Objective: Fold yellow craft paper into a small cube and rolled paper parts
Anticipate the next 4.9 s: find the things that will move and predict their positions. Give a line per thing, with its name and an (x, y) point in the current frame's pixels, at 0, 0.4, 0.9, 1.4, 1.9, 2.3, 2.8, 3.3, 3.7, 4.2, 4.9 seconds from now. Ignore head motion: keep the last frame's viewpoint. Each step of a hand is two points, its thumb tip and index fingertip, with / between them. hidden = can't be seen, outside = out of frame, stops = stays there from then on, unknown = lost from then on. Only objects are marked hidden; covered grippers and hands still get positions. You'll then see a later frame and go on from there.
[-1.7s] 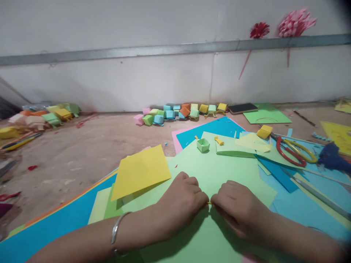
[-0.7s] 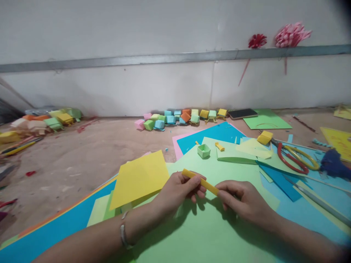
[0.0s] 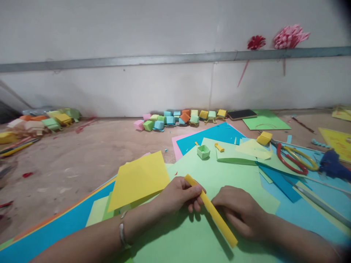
yellow paper strip: (209, 207) (207, 188) (199, 185) (196, 180) (201, 184) (212, 180) (211, 175) (206, 178) (214, 177) (209, 177) (211, 181)
left hand: (206, 187)/(203, 199) (211, 190)/(203, 195) (217, 208)/(210, 212) (211, 209)/(213, 204) (208, 212)/(215, 209) (213, 214)/(211, 205) (214, 208)/(209, 201) (210, 204)/(209, 206) (209, 206)/(209, 208) (210, 209)/(207, 209) (217, 203)/(211, 207)
right hand: (224, 207)/(214, 212) (226, 212)/(218, 214) (221, 215)/(211, 218) (217, 209)/(211, 214) (213, 209)/(217, 215) (212, 207)/(220, 210) (215, 206)/(222, 212) (215, 205)/(212, 201) (216, 206)/(211, 201) (222, 210)/(209, 206) (219, 207)/(216, 209)

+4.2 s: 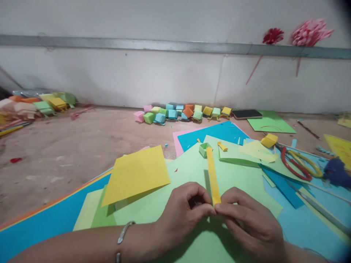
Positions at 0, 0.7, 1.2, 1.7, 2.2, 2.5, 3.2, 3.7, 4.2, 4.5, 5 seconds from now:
yellow paper strip: (213, 178) (215, 182) (219, 196) (235, 237) (223, 239) (221, 237) (217, 243) (214, 239) (211, 239) (213, 241) (212, 242)
left hand: (212, 211)/(208, 211) (221, 207)/(213, 209) (209, 207)/(211, 212) (212, 210)/(214, 208) (222, 223)/(216, 210) (220, 214)/(216, 206) (218, 220)/(214, 217) (218, 218)/(211, 206) (217, 216)/(212, 207) (222, 214)/(213, 207) (221, 218)/(210, 209)
right hand: (226, 214)/(214, 210) (222, 210)/(220, 213) (219, 209)/(219, 213) (221, 210)/(224, 217) (228, 213)/(228, 226) (226, 209)/(227, 223) (217, 215)/(222, 221) (220, 209)/(220, 219) (218, 209)/(221, 216) (218, 210)/(219, 216) (219, 212)/(221, 225)

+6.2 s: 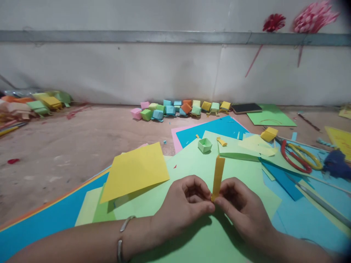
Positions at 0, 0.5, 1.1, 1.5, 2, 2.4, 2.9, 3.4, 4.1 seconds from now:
yellow paper strip: (218, 178) (214, 181) (216, 233) (215, 231) (216, 233) (211, 230) (222, 207) (223, 199) (213, 190)
left hand: (216, 208)/(207, 197) (209, 207)/(206, 198) (214, 208)/(212, 204) (222, 211)/(211, 202) (221, 207)/(211, 203) (218, 202)/(202, 193) (219, 197)/(207, 196) (218, 203)/(208, 199) (216, 210)/(207, 197)
right hand: (215, 198)/(219, 198) (212, 202)/(214, 203) (221, 202)/(219, 213) (221, 201)/(217, 211) (218, 202)/(216, 207) (221, 206)/(209, 212) (219, 200)/(218, 208) (219, 200)/(218, 206) (214, 205)/(215, 210)

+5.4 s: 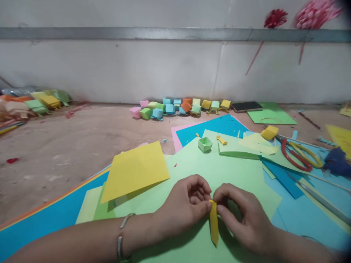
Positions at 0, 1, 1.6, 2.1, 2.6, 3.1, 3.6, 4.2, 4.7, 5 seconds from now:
yellow paper strip: (214, 221) (216, 219) (218, 198) (219, 196) (215, 200) (215, 215) (212, 213) (208, 210) (214, 194) (215, 193)
left hand: (216, 210)/(209, 197) (219, 201)/(202, 192) (221, 201)/(201, 193) (214, 209)/(208, 198) (222, 216)/(211, 205) (219, 209)/(212, 204) (215, 208)/(209, 198) (215, 197)/(202, 191) (215, 196)/(202, 193) (216, 203)/(205, 194)
right hand: (221, 205)/(218, 210) (222, 207)/(208, 208) (218, 199)/(217, 204) (215, 199)/(216, 206) (217, 206)/(218, 210) (219, 202)/(218, 211) (218, 201)/(218, 207) (221, 205)/(210, 211) (218, 198)/(216, 205) (217, 197)/(217, 204)

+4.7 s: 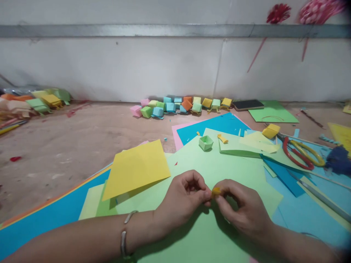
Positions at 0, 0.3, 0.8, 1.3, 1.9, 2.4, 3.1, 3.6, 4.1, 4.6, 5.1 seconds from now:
yellow paper strip: (216, 192) (216, 191) (214, 193) (215, 203) (216, 208) (212, 198) (215, 202) (216, 228) (215, 209) (214, 194) (215, 186)
left hand: (216, 194)/(204, 191) (218, 200)/(206, 191) (220, 207)/(207, 195) (223, 206)/(213, 199) (221, 211)/(213, 199) (220, 196)/(204, 192) (216, 209)/(208, 202) (229, 241)/(209, 241) unknown
right hand: (220, 195)/(217, 202) (218, 195)/(218, 202) (217, 199)/(219, 203) (223, 197)/(219, 209) (223, 200)/(222, 206) (220, 201)/(214, 210) (220, 200)/(217, 203) (225, 228)/(237, 251) outside (215, 197)/(221, 211) (224, 186)/(217, 183)

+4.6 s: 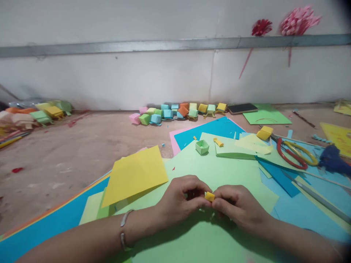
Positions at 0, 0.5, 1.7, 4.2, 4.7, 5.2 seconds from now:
yellow paper strip: (210, 197) (210, 188) (208, 175) (200, 192) (210, 209) (199, 182)
blue hot glue gun: (333, 160) (333, 160) (333, 160) hidden hidden (255, 189)
left hand: (216, 203)/(210, 198) (208, 194)/(205, 195) (198, 181)/(199, 176) (210, 195)/(202, 187) (206, 214)/(210, 211) (200, 186)/(198, 185)
right hand: (210, 200)/(217, 213) (219, 188)/(212, 185) (220, 176)/(216, 173) unknown

